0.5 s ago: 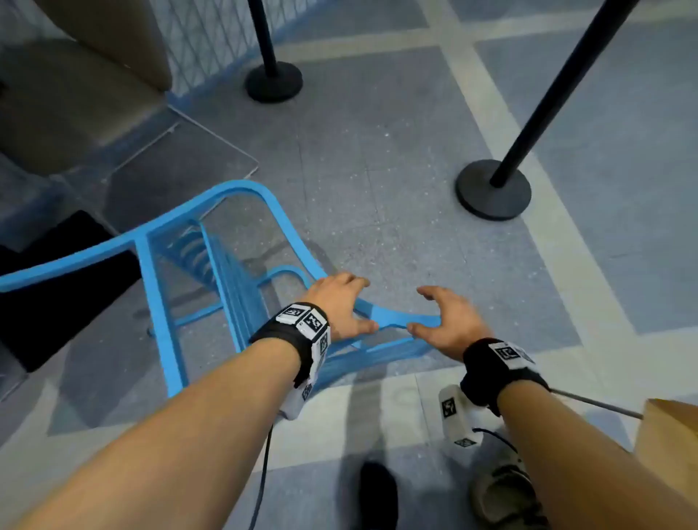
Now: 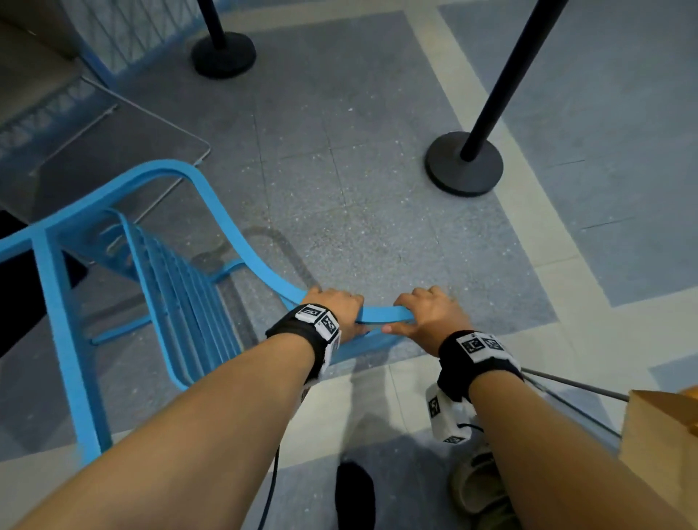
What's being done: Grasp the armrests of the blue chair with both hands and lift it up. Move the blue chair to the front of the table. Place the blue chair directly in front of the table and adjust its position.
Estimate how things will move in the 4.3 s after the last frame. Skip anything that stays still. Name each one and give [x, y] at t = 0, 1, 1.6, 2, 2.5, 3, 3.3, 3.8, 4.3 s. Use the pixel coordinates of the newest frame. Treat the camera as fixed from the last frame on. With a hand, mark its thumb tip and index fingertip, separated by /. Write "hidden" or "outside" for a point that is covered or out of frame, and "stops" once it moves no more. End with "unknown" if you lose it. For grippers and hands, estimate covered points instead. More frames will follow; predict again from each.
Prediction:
blue slatted chair: [185, 306] outside hidden hidden hidden hidden hidden hidden hidden
left hand: [366, 325]/[351, 312] outside unknown
right hand: [383, 326]/[397, 312] outside unknown

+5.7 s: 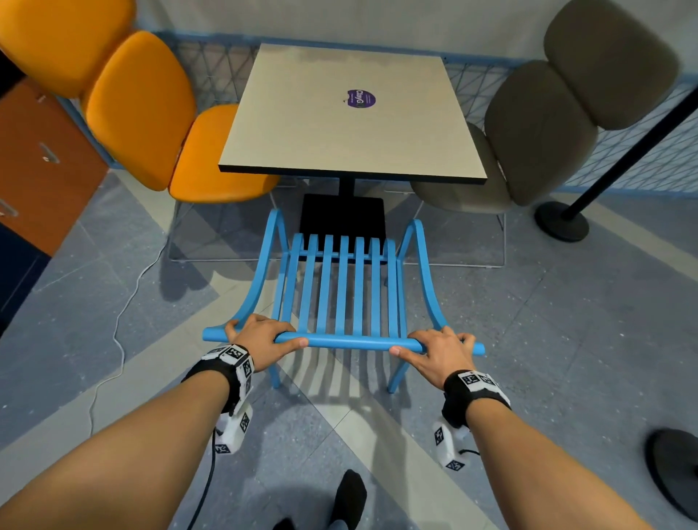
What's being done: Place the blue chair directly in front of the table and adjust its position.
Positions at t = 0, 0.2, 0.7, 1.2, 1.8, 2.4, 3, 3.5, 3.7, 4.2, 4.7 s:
blue slatted chair: [342, 297] [347, 282] [352, 270] [351, 255] [347, 263] [347, 257] stops
left hand: [307, 336]/[291, 345] [311, 319]/[298, 327] [319, 305]/[301, 317] [316, 288]/[300, 300] [295, 297]/[279, 299] [294, 287]/[274, 298] [294, 294]/[275, 304] [295, 294]/[275, 302] [301, 290]/[286, 299] [303, 291]/[300, 283] [313, 288]/[309, 293]
right hand: [394, 347]/[410, 350] [395, 329]/[411, 335] [399, 315]/[417, 323] [397, 296]/[411, 305] [410, 305]/[426, 304] [410, 298]/[425, 302] [412, 299]/[428, 304] [407, 302]/[430, 311] [411, 299]/[434, 306] [408, 298]/[423, 303] [408, 297]/[426, 305]

